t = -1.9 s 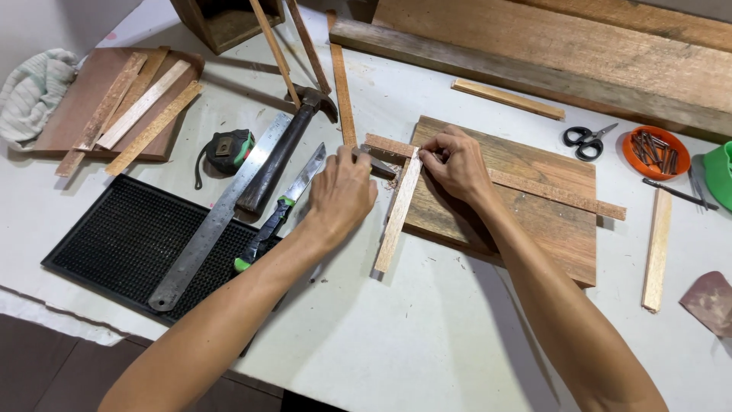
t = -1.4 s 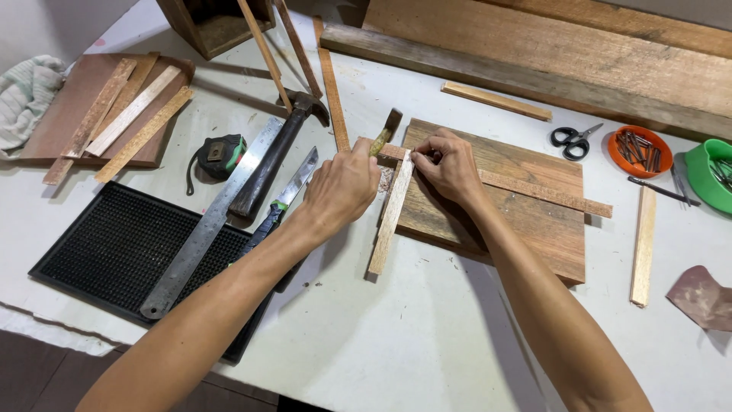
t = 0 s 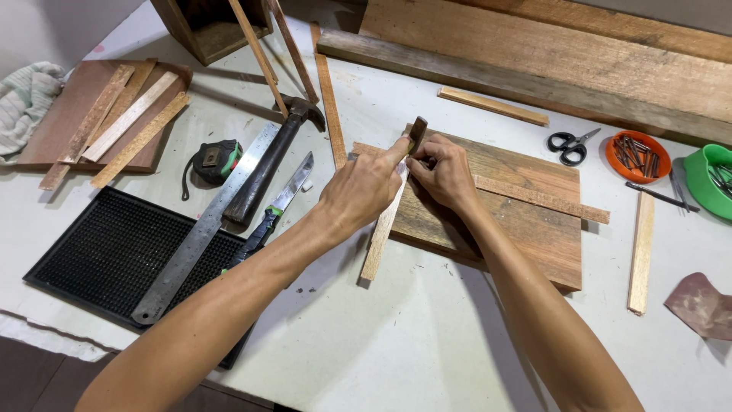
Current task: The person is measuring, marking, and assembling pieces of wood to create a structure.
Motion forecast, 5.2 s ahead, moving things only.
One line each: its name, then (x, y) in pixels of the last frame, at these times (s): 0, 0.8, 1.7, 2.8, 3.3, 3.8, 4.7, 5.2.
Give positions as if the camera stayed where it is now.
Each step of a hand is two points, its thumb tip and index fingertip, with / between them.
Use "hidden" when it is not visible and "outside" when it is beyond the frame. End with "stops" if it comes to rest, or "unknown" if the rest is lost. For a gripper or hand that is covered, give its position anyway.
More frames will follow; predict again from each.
small hammer with yellow and black handle: (364, 189) (365, 192) (323, 235) (332, 223) stops
left hand: (389, 170)/(401, 135) (390, 176)/(402, 142) (343, 201)/(342, 185) (399, 194)/(387, 194) (404, 198)/(392, 190) (404, 205)/(395, 193) (399, 202)/(391, 198) (408, 220)/(385, 222)
right hand: (409, 161)/(412, 162) (410, 161)/(413, 164) (413, 161)/(415, 165) (418, 163)/(416, 150) (420, 166)/(420, 159) (421, 164)/(417, 157) (411, 192)/(423, 166) (446, 230)/(453, 196)

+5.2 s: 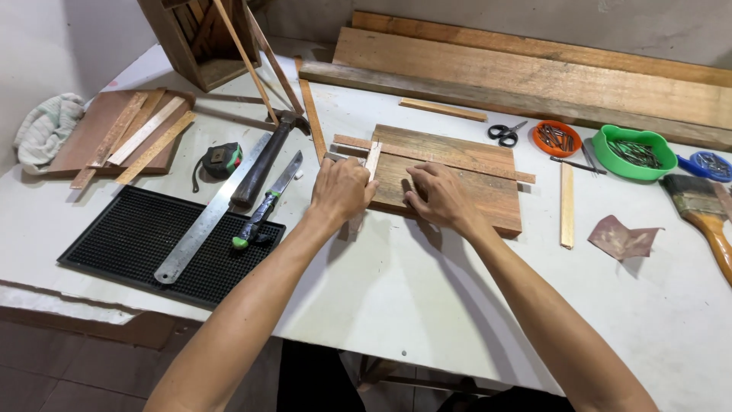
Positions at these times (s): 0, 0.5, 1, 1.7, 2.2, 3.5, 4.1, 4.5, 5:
short light tan wooden strip: (444, 109) (444, 109) (444, 109) (438, 110) (444, 103) (525, 177) (464, 165) (445, 206) (417, 192)
left hand: (377, 187)/(359, 191) (440, 200)/(424, 198) (443, 143)/(434, 133) (421, 114)/(412, 107) (425, 100)/(419, 100) (485, 187)/(485, 197) (436, 206)/(430, 193) (448, 200)/(444, 185) (419, 182)/(411, 167)
right hand: (407, 195)/(410, 169) (482, 202)/(484, 175) (482, 156)/(481, 134) (455, 120)/(456, 108) (467, 109)/(464, 104) (557, 169)/(577, 153) (480, 155)/(475, 148) (461, 181)/(454, 178) (449, 179)/(450, 166)

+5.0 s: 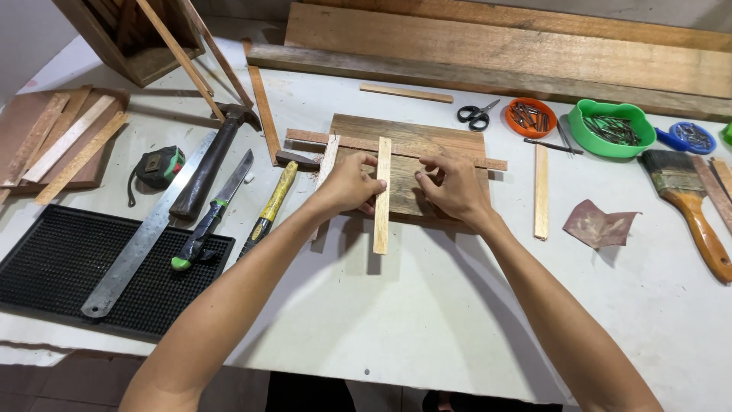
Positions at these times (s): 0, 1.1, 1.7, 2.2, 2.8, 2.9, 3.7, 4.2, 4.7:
short light tan wooden strip: (383, 195) (369, 189) (372, 192) (372, 191) (373, 192) stops
left hand: (385, 184)/(376, 166) (376, 187)/(366, 154) (375, 187)/(368, 156) (382, 192)/(369, 157) (381, 184)/(368, 174) (382, 184)/(367, 171) (390, 165)/(388, 153) (529, 201)/(532, 182) (624, 182)/(622, 170)
right hand: (418, 176)/(420, 161) (385, 166)/(393, 152) (385, 166)/(392, 153) (385, 165)/(388, 149) (382, 170)/(389, 152) (382, 169)/(390, 150) (444, 187)/(446, 162) (585, 212)/(582, 186) (678, 201)/(682, 182)

